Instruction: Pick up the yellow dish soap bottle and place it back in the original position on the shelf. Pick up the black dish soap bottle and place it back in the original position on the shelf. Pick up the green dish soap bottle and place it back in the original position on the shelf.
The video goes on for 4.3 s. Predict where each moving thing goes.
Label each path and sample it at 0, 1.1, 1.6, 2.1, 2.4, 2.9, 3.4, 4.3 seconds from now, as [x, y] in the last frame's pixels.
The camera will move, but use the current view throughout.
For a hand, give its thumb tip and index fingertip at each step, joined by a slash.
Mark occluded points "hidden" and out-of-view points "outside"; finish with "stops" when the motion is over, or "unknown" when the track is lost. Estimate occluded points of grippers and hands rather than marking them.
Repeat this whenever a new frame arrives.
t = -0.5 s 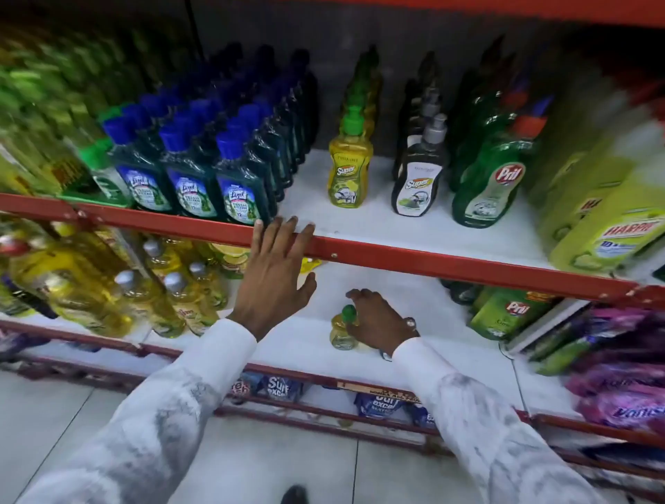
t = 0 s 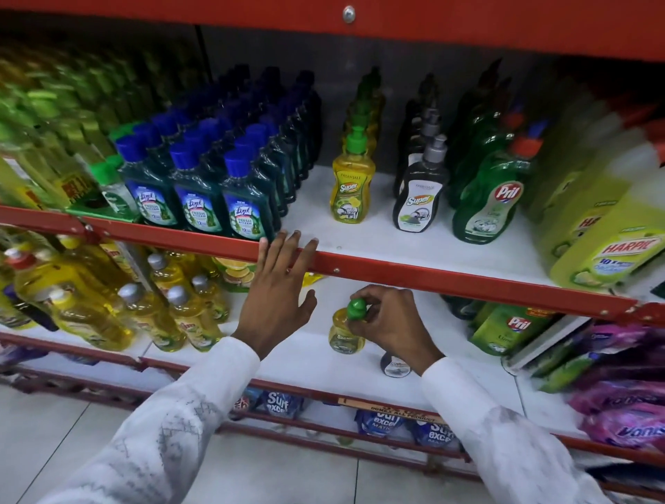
yellow dish soap bottle with green cap: [347, 329] [338, 205] stops
black dish soap bottle with grey cap: [396, 364] [396, 364] [396, 364] [411, 358] [442, 334] [460, 215] [426, 217] [421, 214]
left hand: [311, 290]/[312, 240] [331, 303]/[317, 245] [370, 270]/[369, 214] [380, 311]/[387, 254] [380, 308]/[387, 255] [386, 309]/[390, 257] [389, 315]/[389, 259] [477, 327]/[493, 273]
right hand: [350, 326]/[351, 303] [346, 190]/[362, 149] [445, 288]/[435, 270] [410, 352]/[409, 340] [440, 329]/[447, 310] [456, 181]/[468, 164] [422, 190]/[438, 161] outside

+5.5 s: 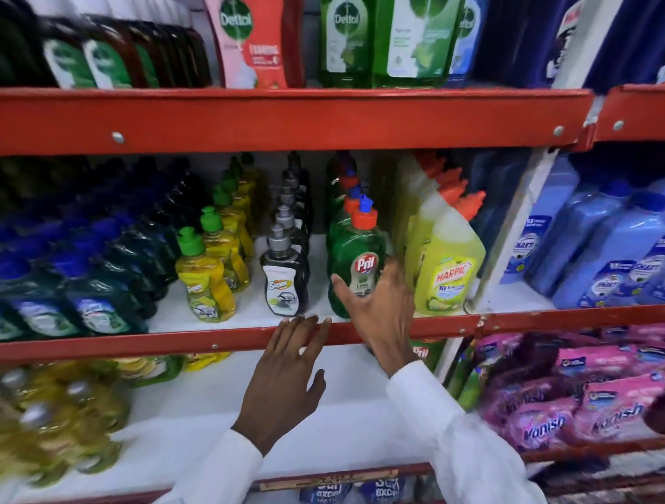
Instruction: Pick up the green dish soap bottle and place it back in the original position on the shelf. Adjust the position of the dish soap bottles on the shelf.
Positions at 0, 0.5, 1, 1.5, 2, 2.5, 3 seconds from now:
left hand: [319, 372]/[325, 322] [330, 319]/[325, 287] [343, 300]/[335, 281] [293, 299]/[293, 287] [278, 300]/[275, 276] [266, 308]/[262, 286] [203, 309]/[199, 284]
right hand: [335, 274]/[378, 259] [351, 293]/[381, 264] [374, 296]/[377, 272] [374, 296]/[377, 282] [303, 297]/[297, 275] [313, 294]/[313, 277] [226, 302]/[225, 285]

